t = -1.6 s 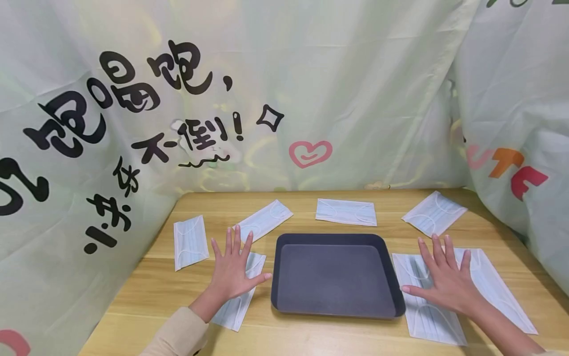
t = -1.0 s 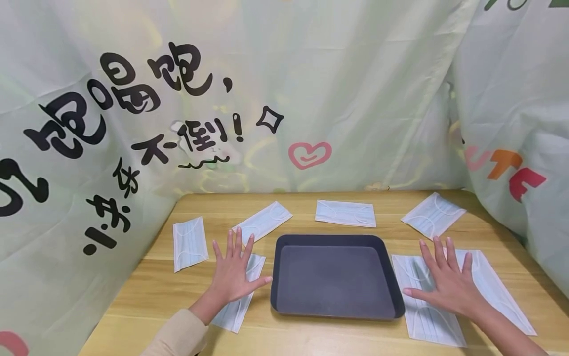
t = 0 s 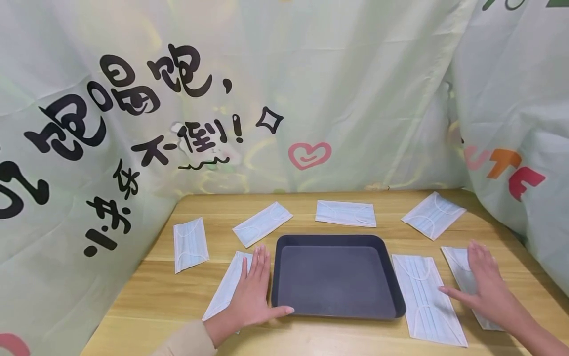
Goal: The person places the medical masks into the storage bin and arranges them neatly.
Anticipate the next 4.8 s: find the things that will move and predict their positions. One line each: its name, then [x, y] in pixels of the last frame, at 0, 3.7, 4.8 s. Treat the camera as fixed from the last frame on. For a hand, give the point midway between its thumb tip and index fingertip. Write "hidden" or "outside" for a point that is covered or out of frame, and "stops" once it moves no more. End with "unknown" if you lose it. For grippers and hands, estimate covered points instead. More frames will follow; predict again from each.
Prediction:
light blue medical mask: [468, 278] [491, 273] [465, 256]
right hand: [462, 267] [543, 284] [504, 252]

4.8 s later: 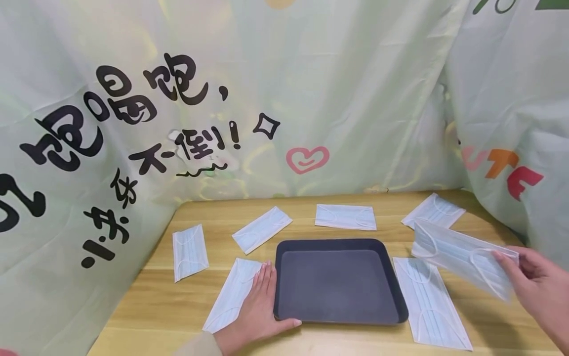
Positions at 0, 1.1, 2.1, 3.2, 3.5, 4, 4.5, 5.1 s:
light blue medical mask: [464, 259] [402, 260] [351, 275] [333, 280] stops
right hand: [505, 253] [438, 250] [379, 261] [366, 268] [367, 270] [368, 264] [372, 257] [417, 274]

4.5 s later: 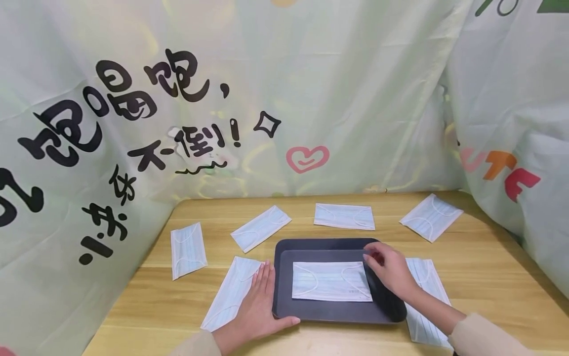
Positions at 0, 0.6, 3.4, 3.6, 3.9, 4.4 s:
light blue medical mask: [428, 296] [428, 296] [436, 289] [439, 284] [443, 280] [451, 269]
right hand: [371, 256] [415, 273] [478, 306] unknown

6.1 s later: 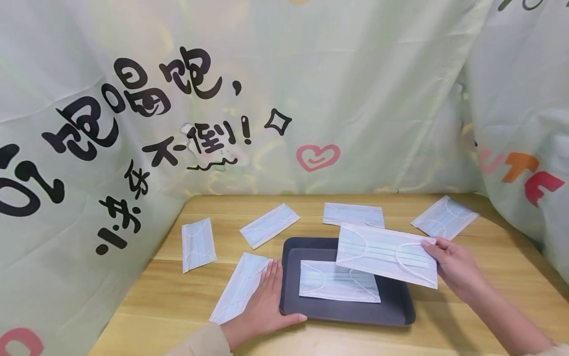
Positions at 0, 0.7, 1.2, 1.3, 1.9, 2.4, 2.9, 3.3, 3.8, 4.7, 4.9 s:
light blue medical mask: [388, 254] [348, 269] [340, 274] [339, 276] [339, 276] [342, 282] stops
right hand: [427, 244] [377, 257] [369, 262] [370, 265] [372, 259] [381, 251] [396, 264] [400, 285] [403, 294] stops

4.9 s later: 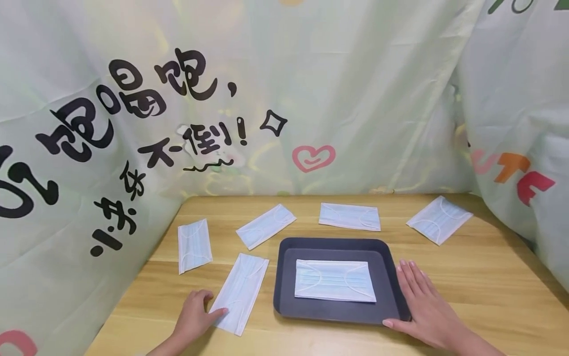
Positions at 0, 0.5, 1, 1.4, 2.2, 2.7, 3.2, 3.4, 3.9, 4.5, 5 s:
light blue medical mask: [240, 292] [239, 292] [239, 280] [232, 264] [252, 243] [281, 249] [312, 259] [323, 262] [337, 274] stops
left hand: [223, 306] [219, 319] [217, 286] [213, 258] [228, 236] [258, 239] [292, 245] [304, 247] [318, 256] [314, 259] [308, 255]

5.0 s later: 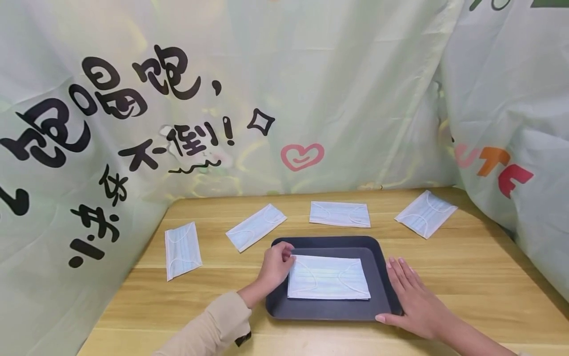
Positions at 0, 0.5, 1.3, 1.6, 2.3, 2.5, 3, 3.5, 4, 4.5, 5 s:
left hand: [299, 254] [286, 243] [242, 227] [237, 229] [239, 238] [238, 240] [237, 238] [239, 232] [234, 232] [231, 229] [239, 229]

